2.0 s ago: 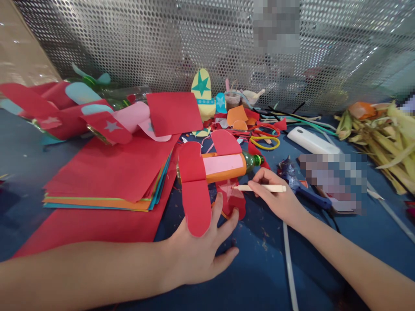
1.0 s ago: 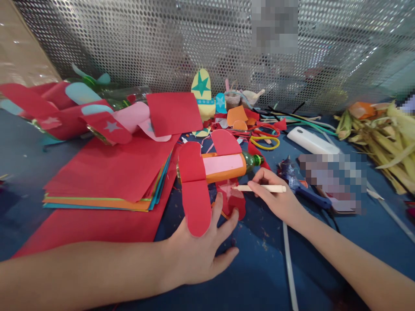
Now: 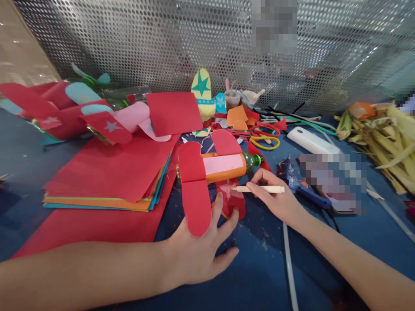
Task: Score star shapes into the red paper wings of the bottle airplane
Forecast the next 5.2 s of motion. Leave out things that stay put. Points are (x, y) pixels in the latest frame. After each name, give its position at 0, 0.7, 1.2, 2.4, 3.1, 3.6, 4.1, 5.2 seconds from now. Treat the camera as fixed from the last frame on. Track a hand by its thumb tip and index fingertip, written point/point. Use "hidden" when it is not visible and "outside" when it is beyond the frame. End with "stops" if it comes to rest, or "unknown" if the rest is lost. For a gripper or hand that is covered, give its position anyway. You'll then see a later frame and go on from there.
bottle airplane with red paper wings and orange body: (217, 168) (217, 168) (218, 168) (223, 173) (215, 171) (205, 150) hidden (234, 157)
cream-white marker pen: (259, 189) (260, 189) (260, 191) (275, 192) (281, 197) (278, 199) (278, 196) (270, 196)
left hand: (236, 247)/(238, 212) (237, 247)/(239, 212) (236, 247)/(238, 212) (242, 220)/(258, 211) (255, 158)/(249, 152) (222, 114)/(217, 115) unknown
right hand: (247, 184)/(254, 190) (248, 182)/(257, 190) (247, 185)/(256, 192) (272, 167)/(273, 192) (275, 171)/(280, 197) (274, 173)/(278, 198) (271, 173)/(275, 198) (268, 174)/(265, 198)

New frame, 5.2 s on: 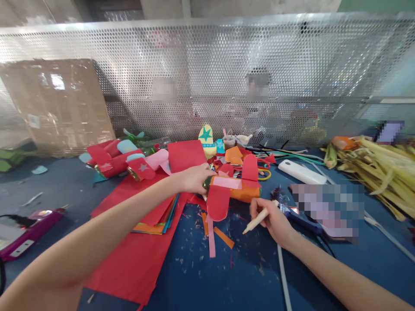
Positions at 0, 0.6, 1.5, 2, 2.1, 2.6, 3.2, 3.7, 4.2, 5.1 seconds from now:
bottle airplane with red paper wings and orange body: (231, 187) (233, 185) (232, 185) (232, 184) (232, 184) (233, 195) stops
cream-white marker pen: (259, 218) (256, 217) (249, 224) (257, 216) (259, 216) (254, 223) (247, 223) (250, 224) (255, 222) (251, 236)
left hand: (214, 186)/(216, 177) (213, 197)/(216, 179) (219, 223)/(226, 211) (214, 206)/(226, 205) (217, 207)/(226, 208) (226, 242)/(226, 229) (227, 253)/(228, 234) stops
right hand: (255, 199)/(256, 219) (258, 194)/(248, 217) (241, 220)/(235, 221) (251, 210)/(243, 213) (253, 210)/(246, 212) (244, 214)/(243, 220) (238, 223)/(239, 223) (241, 220)/(243, 224) (246, 218)/(250, 223) (240, 231)/(245, 238)

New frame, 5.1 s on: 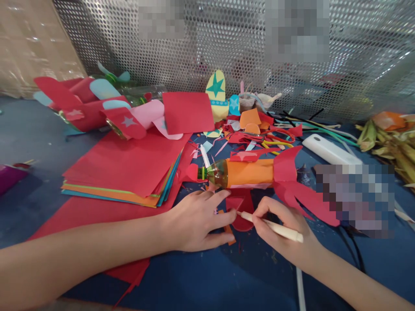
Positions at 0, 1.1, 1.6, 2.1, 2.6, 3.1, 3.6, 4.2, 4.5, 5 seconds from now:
cream-white marker pen: (270, 225) (271, 213) (284, 224) (275, 222) (264, 217) (262, 211) (277, 207) (267, 205) stops
left hand: (234, 238)/(235, 214) (235, 237)/(235, 215) (234, 236)/(234, 214) (236, 237)/(234, 216) (235, 238)/(233, 217) (235, 237)/(234, 215) (235, 238)/(234, 214) (233, 232)/(231, 211) stops
right hand: (255, 217)/(262, 227) (258, 206)/(261, 211) (267, 209)/(273, 218) (260, 212)/(266, 219) (249, 209)/(255, 214) (247, 205)/(253, 209) (265, 192)/(264, 204) (254, 199)/(260, 203) stops

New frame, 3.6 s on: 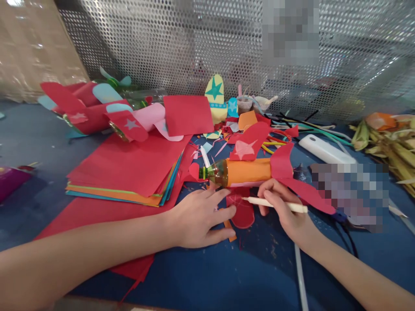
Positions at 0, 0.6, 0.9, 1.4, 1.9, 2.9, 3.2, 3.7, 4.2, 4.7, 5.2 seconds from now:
cream-white marker pen: (275, 204) (266, 203) stops
left hand: (236, 235)/(234, 212) (234, 228)/(231, 209) stops
right hand: (264, 190)/(263, 202) (253, 197)/(259, 201) (251, 196)/(257, 199) (251, 196)/(257, 200) (250, 197)/(259, 201) (251, 197)/(260, 201) stops

